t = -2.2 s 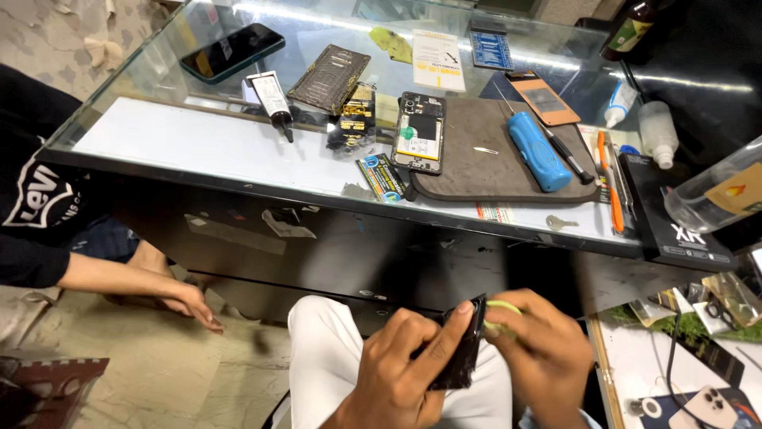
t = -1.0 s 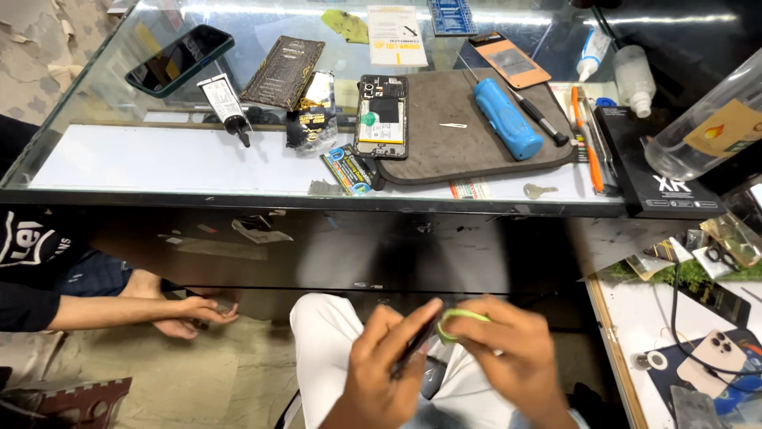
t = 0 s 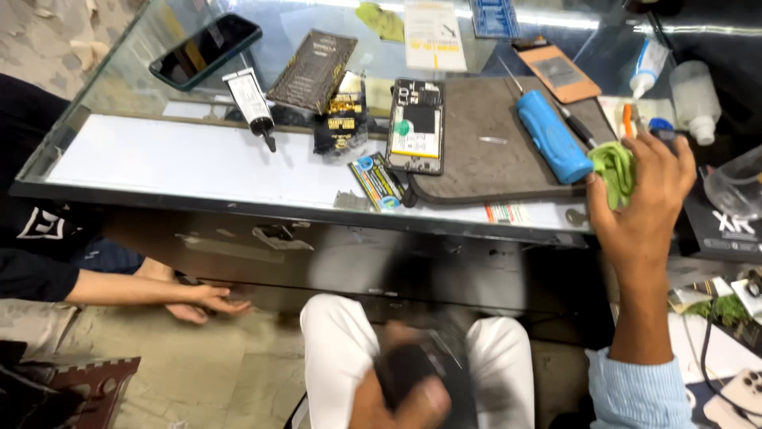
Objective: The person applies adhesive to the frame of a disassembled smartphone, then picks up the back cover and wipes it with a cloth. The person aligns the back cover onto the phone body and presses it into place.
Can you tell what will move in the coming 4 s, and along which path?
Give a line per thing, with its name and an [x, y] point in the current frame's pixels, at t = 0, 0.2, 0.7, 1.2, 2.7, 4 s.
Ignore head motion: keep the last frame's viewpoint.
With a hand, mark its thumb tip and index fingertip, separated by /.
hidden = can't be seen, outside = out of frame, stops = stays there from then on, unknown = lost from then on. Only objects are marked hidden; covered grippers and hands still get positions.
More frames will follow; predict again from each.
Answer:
dark phone back cover: [426, 381] [366, 357] [431, 402] [541, 302] [458, 97] [458, 97]
opened phone body: [416, 125] [416, 125] [416, 125] [416, 125] [427, 152] [440, 163]
left hand: [423, 358]/[418, 326] [362, 341]/[359, 318] [444, 414]/[428, 395] [439, 228]/[402, 181] [475, 220]/[413, 179] [399, 355]/[399, 350]
right hand: [596, 185]/[625, 154] [615, 183]/[647, 160] [483, 422]/[443, 408] [534, 341]/[597, 314] [443, 175]/[446, 134] [528, 367]/[523, 354]

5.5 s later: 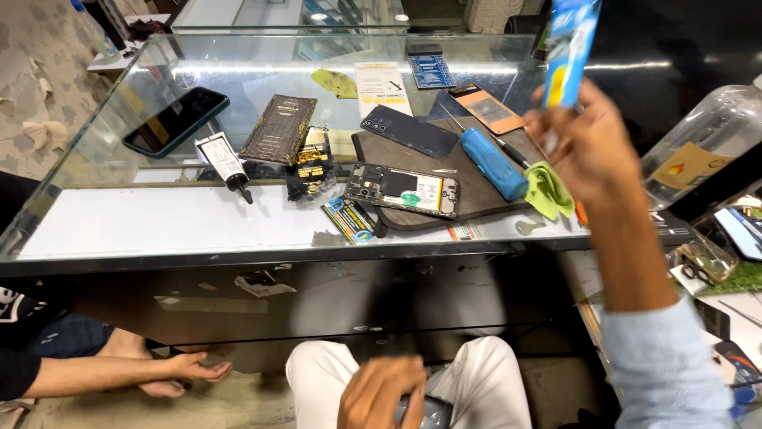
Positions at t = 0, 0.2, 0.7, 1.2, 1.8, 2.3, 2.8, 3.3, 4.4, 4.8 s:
blue adhesive tube: [568, 60] [506, 171] [541, 336] [530, 380] [534, 381] [555, 377] [529, 233] [407, 145] stops
left hand: [415, 387]/[414, 377] [456, 333]/[440, 308] [466, 353]/[461, 341] [461, 410]/[461, 408] [456, 396]/[460, 393] [424, 388]/[443, 377] [322, 209]/[321, 173] [347, 207]/[337, 186] [348, 204]/[342, 193] [349, 204]/[342, 192]
right hand: [551, 109]/[549, 90] [477, 241]/[482, 203] [528, 351]/[504, 326] [514, 374]/[495, 373] [521, 374]/[498, 371] [556, 363]/[529, 359] [541, 220]/[502, 210] [394, 149]/[381, 154] [391, 152]/[380, 162] [392, 151]/[381, 161]

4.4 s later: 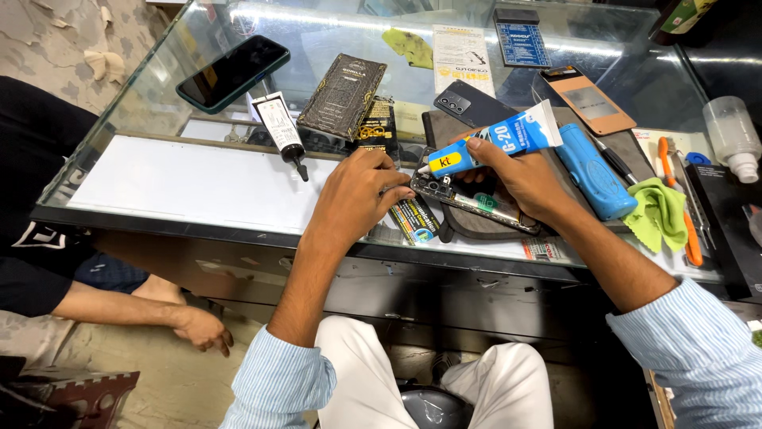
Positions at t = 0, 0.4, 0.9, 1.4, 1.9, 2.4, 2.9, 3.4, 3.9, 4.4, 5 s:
blue adhesive tube: [493, 141] [493, 140] [494, 139] [494, 138] [496, 137] [496, 136] [495, 137] [498, 134] [500, 132] [502, 131] [506, 129]
right hand: [472, 142]/[454, 150] [474, 141]/[455, 149] [476, 140]/[458, 152] [478, 139]/[461, 145] [479, 137]/[464, 143] [480, 137]/[464, 143] [476, 139]/[461, 146] [480, 137]/[466, 140] [483, 131]/[467, 137] [486, 129]/[469, 137] [490, 125]/[477, 141]

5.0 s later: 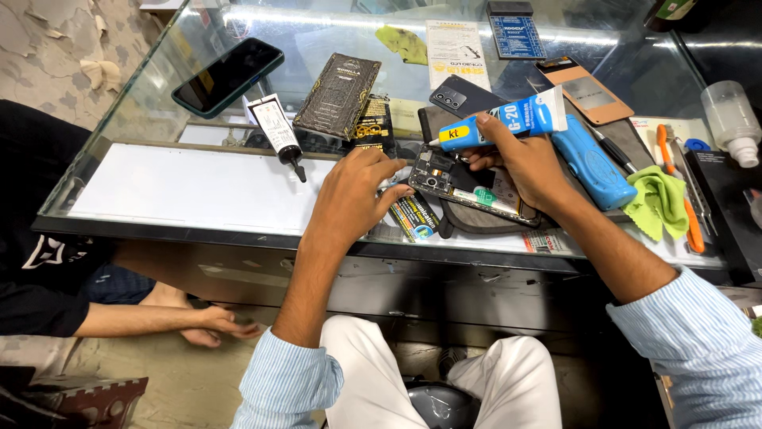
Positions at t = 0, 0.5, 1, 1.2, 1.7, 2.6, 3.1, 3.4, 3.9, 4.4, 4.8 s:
blue adhesive tube: [500, 120] [508, 120] [515, 120] [517, 120] [524, 118] [532, 132] [527, 132] [529, 131] [537, 132] [546, 133] [549, 134]
left hand: [409, 192]/[404, 164] [411, 192]/[401, 153] stops
right hand: [484, 118]/[472, 134] [491, 117]/[477, 136] [498, 117]/[482, 135] [500, 116]/[484, 135] [507, 115]/[491, 138] [516, 132]/[503, 137] [513, 132]/[498, 134] [514, 133]/[501, 139] [520, 132]/[508, 139] [528, 132]/[512, 139] [533, 132]/[519, 141]

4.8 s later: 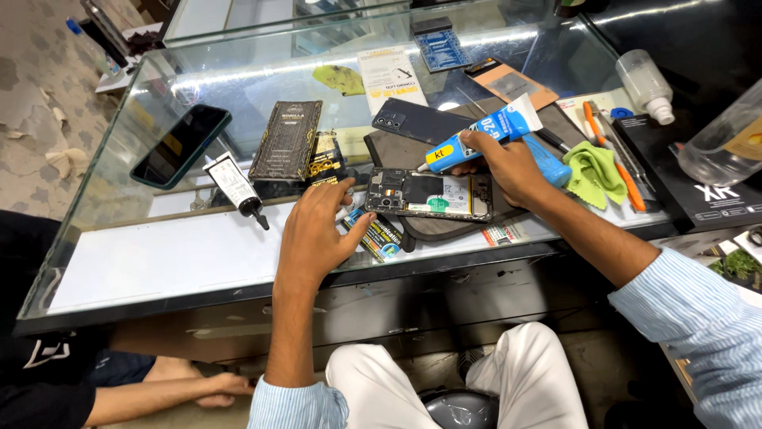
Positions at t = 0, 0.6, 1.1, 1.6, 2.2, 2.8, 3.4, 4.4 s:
blue adhesive tube: [482, 135] [492, 137] [498, 139] [503, 141] [511, 145] [517, 161] stops
left hand: [371, 217]/[352, 181] [370, 217]/[350, 183] [370, 217]/[350, 182] [367, 217]/[347, 183] [367, 217]/[346, 181] [391, 230]/[351, 140] [388, 237]/[349, 143] [389, 235]/[351, 146]
right hand: [467, 136]/[459, 147] [477, 136]/[467, 147] [482, 141]/[471, 147] [489, 142]/[478, 150] [497, 145]/[488, 152] [504, 162]/[494, 157] [506, 157]/[488, 152] [504, 161]/[486, 154]

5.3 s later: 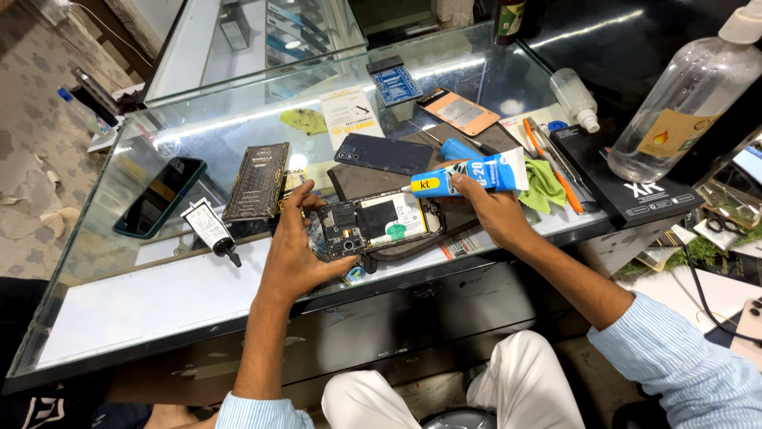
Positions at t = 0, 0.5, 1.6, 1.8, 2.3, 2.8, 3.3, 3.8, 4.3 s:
blue adhesive tube: [468, 176] [473, 177] [489, 174] [494, 174] [499, 175] [501, 178] stops
right hand: [457, 178]/[444, 172] [464, 179]/[452, 172] [478, 172]/[463, 173] [482, 172]/[467, 173] [486, 170]/[472, 171] [485, 175]/[476, 171] [487, 177]/[479, 180] [492, 179]/[479, 183] [492, 182]/[479, 187]

